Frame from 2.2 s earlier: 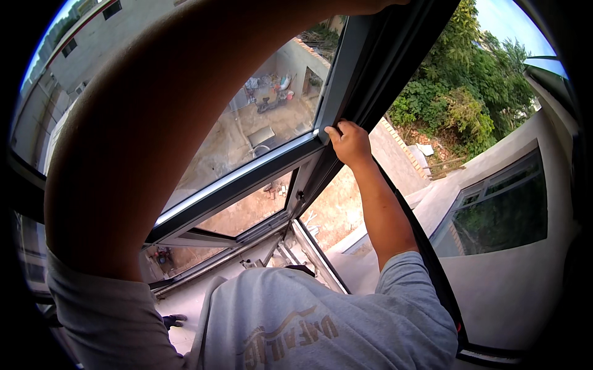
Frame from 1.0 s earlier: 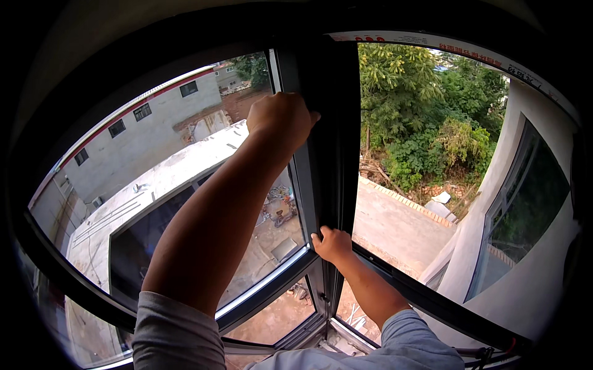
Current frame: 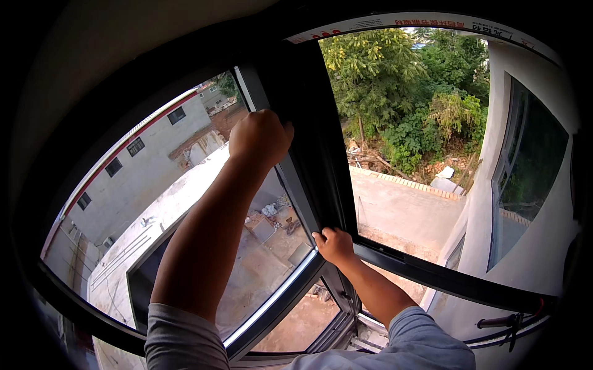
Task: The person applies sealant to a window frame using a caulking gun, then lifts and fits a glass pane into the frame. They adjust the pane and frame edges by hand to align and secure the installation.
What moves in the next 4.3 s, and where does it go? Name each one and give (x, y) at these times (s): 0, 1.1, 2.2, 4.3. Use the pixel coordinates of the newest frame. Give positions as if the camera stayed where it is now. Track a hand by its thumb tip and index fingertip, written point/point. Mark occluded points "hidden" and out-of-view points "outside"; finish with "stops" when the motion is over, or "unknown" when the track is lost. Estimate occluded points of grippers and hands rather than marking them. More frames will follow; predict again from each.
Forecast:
dark grey glazing bead strip: (285, 169) (277, 171) (254, 105) (291, 183)
left hand: (287, 126)/(268, 134) (302, 108)/(295, 94) (332, 85)/(319, 54) (332, 109)/(316, 59)
right hand: (314, 234)/(324, 239) (311, 234)/(321, 240) (285, 192)/(303, 191) (456, 283)/(463, 270)

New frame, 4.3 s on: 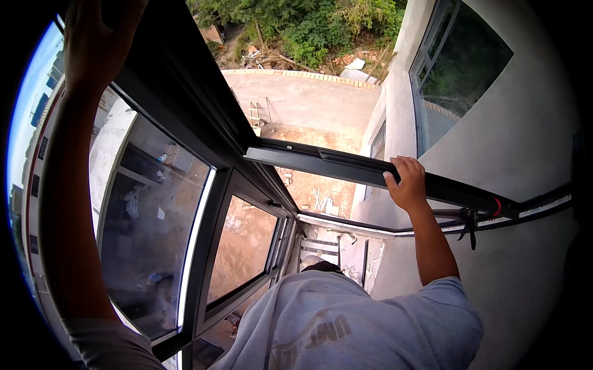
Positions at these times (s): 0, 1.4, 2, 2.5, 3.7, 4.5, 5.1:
dark grey glazing bead strip: (394, 167) (382, 139) (154, 276) (100, 354) (88, 351) hidden hidden
right hand: (385, 177)/(390, 162) (390, 148)/(392, 140) (210, 289)/(158, 280) (178, 353)/(142, 339) (143, 359)/(134, 344) unknown

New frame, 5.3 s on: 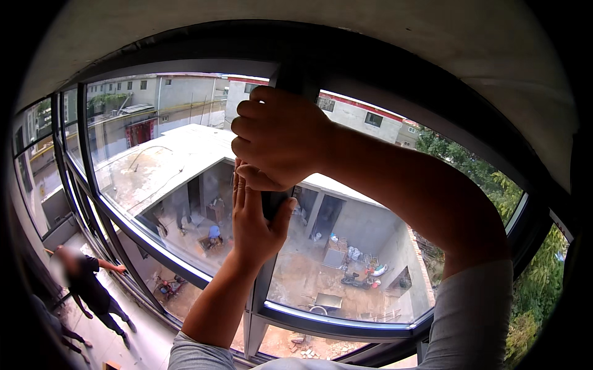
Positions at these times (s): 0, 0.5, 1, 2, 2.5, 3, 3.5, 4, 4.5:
dark grey glazing bead strip: (289, 192) (294, 195) (286, 207) (285, 200) (286, 199) (292, 201) (285, 208) (282, 201) (278, 222)
left hand: (289, 202)/(259, 164) (295, 205)/(260, 158) (283, 248)/(261, 251) (284, 247)/(247, 228) (279, 246)/(251, 231) (285, 249)/(254, 232) (283, 240)/(259, 236) (281, 239)/(261, 244) (274, 233)/(247, 194)
right hand: (243, 171)/(258, 145) (256, 158)/(268, 141) (257, 155)/(271, 142) (262, 152)/(272, 136) (255, 153)/(267, 130) (259, 146)/(279, 127) (264, 154)/(269, 137) (260, 163)/(267, 144) (258, 164)/(252, 151)

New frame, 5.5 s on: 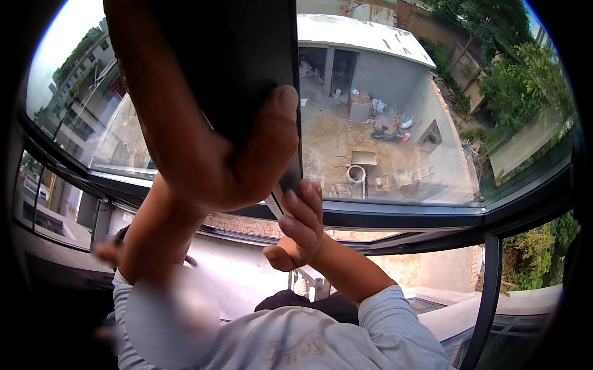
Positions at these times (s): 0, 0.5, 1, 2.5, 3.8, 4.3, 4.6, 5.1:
dark grey glazing bead strip: (285, 65) (285, 59) outside outside (260, 93) stops
left hand: (263, 87)/outside (267, 95)/outside (293, 129)/(192, 63) (296, 171)/(246, 131) (278, 267)/(266, 266) (300, 270)/(299, 263) (339, 228)/(350, 212) (343, 222)/(353, 204)
right hand: (280, 258)/(287, 225) (261, 243)/(267, 205) unknown

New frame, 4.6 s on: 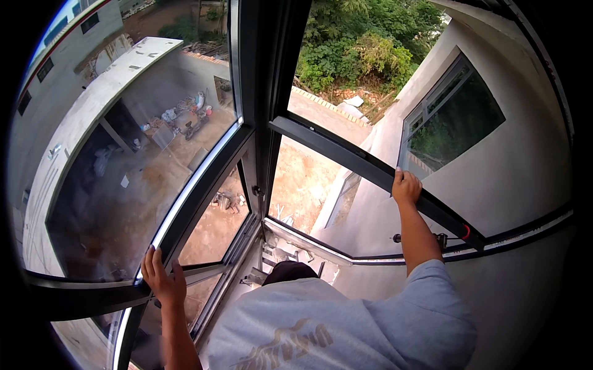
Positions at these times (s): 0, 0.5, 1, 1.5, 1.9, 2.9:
left hand: (172, 265)/(161, 253) (170, 258)/(157, 246) (171, 258)/(156, 246) (140, 258)/(126, 262) (148, 253)/(135, 253) (139, 327)/(123, 326)
right hand: (398, 170)/(401, 178) (405, 170)/(410, 175) (415, 158)/(417, 163) (398, 146)/(411, 138) (393, 148)/(409, 140) (398, 143)/(410, 138)

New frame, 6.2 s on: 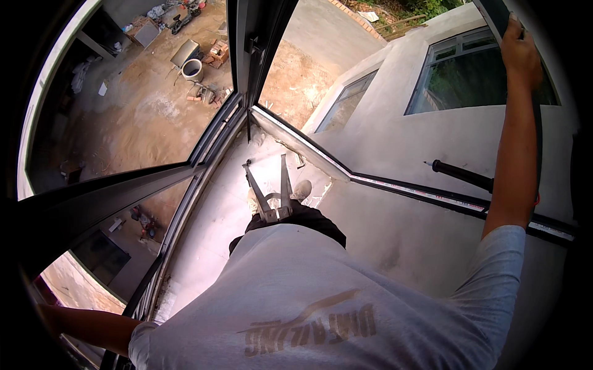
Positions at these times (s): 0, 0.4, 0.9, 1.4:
right hand: (510, 15)/(521, 28) (514, 15)/(518, 40) (508, 14)/(516, 33) outside/(492, 2)

